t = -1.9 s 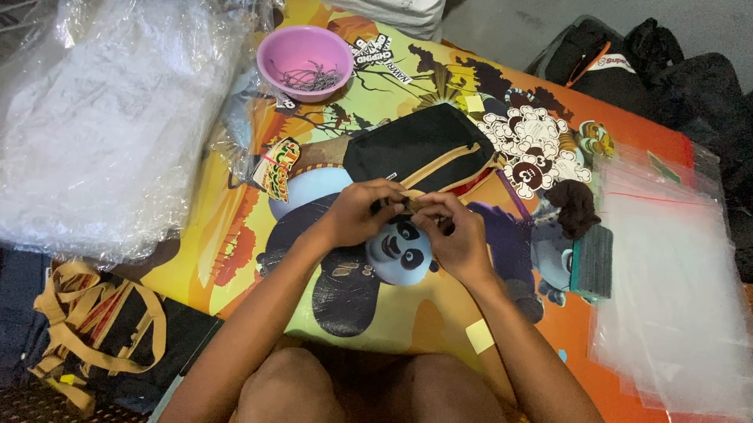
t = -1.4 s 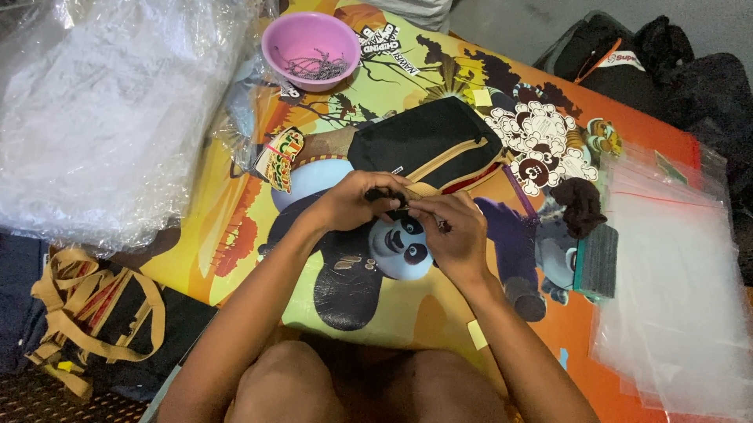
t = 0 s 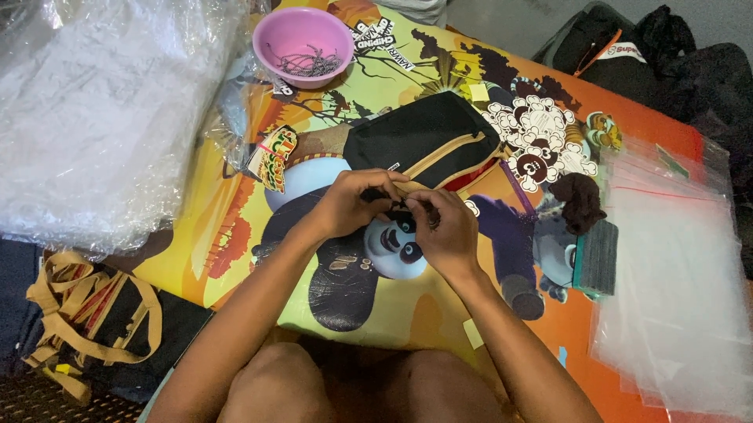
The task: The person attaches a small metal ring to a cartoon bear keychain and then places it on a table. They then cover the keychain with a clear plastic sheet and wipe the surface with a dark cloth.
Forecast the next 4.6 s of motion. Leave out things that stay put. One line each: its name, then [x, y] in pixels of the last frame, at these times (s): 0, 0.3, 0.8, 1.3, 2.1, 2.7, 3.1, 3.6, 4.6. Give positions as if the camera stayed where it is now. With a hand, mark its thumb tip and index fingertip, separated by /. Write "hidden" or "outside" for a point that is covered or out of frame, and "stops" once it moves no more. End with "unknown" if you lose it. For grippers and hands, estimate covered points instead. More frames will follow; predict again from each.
left hand: [392, 205]/[397, 204] [393, 205]/[398, 205] [394, 205]/[396, 205] [395, 210]/[398, 210] [399, 205]/[400, 209] [402, 213]/[410, 205] [404, 212]/[412, 204] [411, 216]/[415, 205] [409, 207]/[414, 205]
right hand: [410, 200]/[413, 199] [407, 201]/[411, 200] [407, 200]/[410, 197] [410, 206]/[402, 197] [411, 205]/[407, 204] [412, 212]/[409, 207] [416, 216]/[412, 210] [414, 211]/[413, 207] [429, 202]/[429, 193]

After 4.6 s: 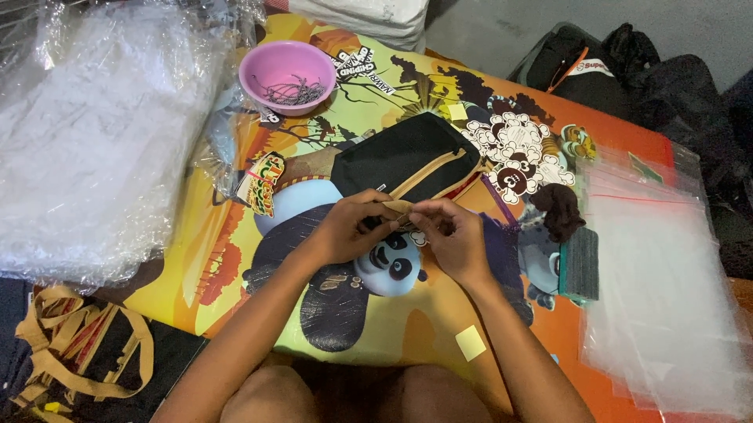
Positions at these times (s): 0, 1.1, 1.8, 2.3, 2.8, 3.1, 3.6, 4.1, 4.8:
cartoon skull-and-crossbones keychain tag: [416, 236] [430, 253] [421, 247] [401, 253] [398, 256] [397, 257] [370, 272] [365, 269] [364, 270]
right hand: [416, 218]/[415, 209] [448, 202]/[450, 195] [454, 200]/[455, 194] [446, 204]/[444, 200] [432, 209]/[432, 205] [436, 207]/[435, 202] [410, 222]/[407, 220] [412, 219]/[410, 215] [405, 223]/[403, 208]

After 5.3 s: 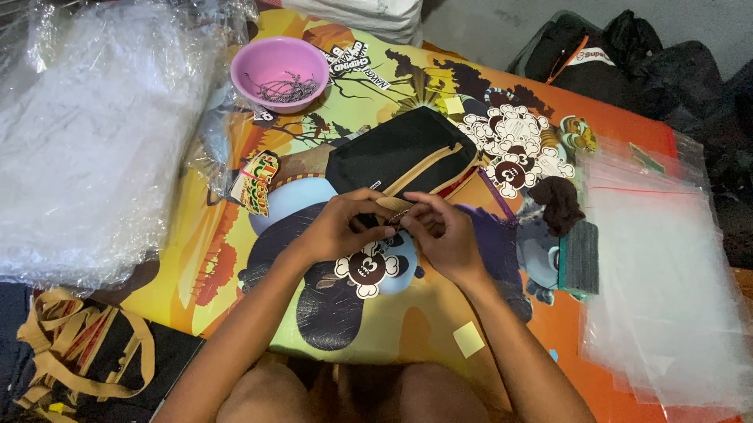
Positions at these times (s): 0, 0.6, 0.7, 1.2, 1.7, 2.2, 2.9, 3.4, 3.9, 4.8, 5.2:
left hand: [390, 233]/[397, 221] [385, 243]/[397, 219] [384, 243]/[398, 220] [385, 245]/[397, 221] [384, 244]/[398, 219] [392, 246]/[393, 222] [389, 242]/[394, 222] [379, 235]/[399, 224] [385, 239]/[397, 228] [389, 238]/[388, 236] [389, 235]/[384, 235]
right hand: [406, 220]/[406, 197] [407, 213]/[402, 209] [409, 213]/[402, 209] [401, 220]/[403, 206] [410, 215]/[402, 208] [410, 219]/[402, 206] [406, 229]/[409, 204] [423, 224]/[419, 219] [417, 226]/[402, 223] [407, 235]/[402, 233] [398, 238]/[392, 235]

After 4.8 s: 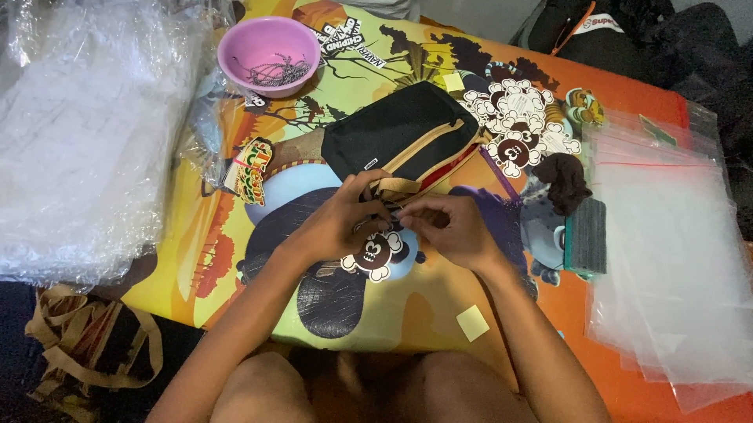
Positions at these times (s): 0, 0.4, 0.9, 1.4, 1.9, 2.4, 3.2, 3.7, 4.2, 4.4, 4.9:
cartoon skull-and-crossbones keychain tag: [372, 250] [374, 247] [363, 235] [360, 231] [360, 233] [369, 232] [381, 236] [388, 232] stops
left hand: [388, 222]/[388, 220] [389, 219]/[384, 219] [384, 217]/[382, 216] [378, 207]/[376, 210] [380, 211]/[380, 210] [384, 214]/[384, 210] [384, 216]/[387, 209] [383, 211]/[384, 206] [380, 197]/[391, 190] [374, 194]/[382, 190] [388, 211]/[393, 195]
right hand: [407, 218]/[402, 216] [399, 222]/[393, 219] [387, 229]/[391, 213] [392, 221]/[389, 216] [381, 221]/[395, 205] [392, 218]/[407, 203] [400, 207]/[398, 205] [436, 205]/[439, 202] [433, 205]/[436, 204] [434, 203]/[436, 202] [407, 202]/[409, 185]

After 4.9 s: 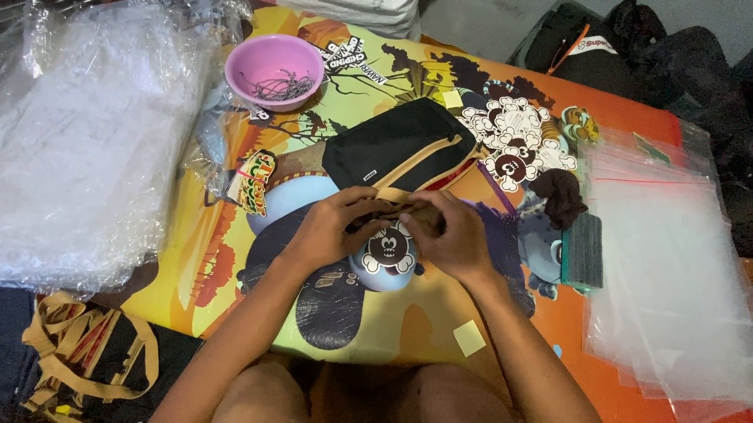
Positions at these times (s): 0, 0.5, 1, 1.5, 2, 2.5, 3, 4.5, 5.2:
cartoon skull-and-crossbones keychain tag: [388, 246] [383, 248] [386, 245] [383, 244] [383, 250] [378, 255] stops
left hand: [386, 223]/[392, 208] [380, 228]/[384, 219] [383, 226]/[384, 217] [381, 224]/[382, 218] [383, 230]/[387, 220] [386, 233]/[382, 228] [389, 223]/[392, 221] [372, 224]/[384, 201] [373, 217]/[383, 209]
right hand: [405, 215]/[407, 198] [393, 228]/[396, 225] [395, 222]/[394, 219] [392, 226]/[398, 222] [396, 227]/[401, 224] [402, 231]/[404, 226] [393, 231]/[396, 222] [389, 231]/[400, 222] [389, 233]/[401, 218]

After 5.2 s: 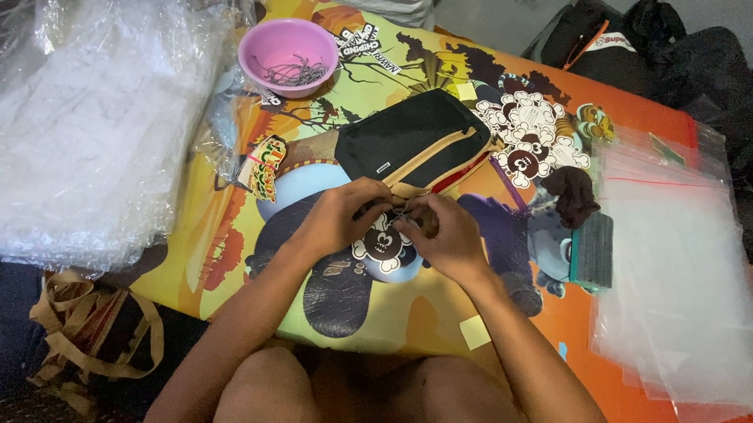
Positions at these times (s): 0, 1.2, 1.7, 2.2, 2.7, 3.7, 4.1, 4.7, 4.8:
right hand: [398, 224]/[411, 209] [402, 237]/[416, 237] [416, 231]/[435, 251] [427, 232]/[437, 240] [412, 228]/[404, 225] [412, 216]/[405, 211] [402, 223]/[399, 216] [404, 216]/[401, 207] [405, 219]/[404, 211]

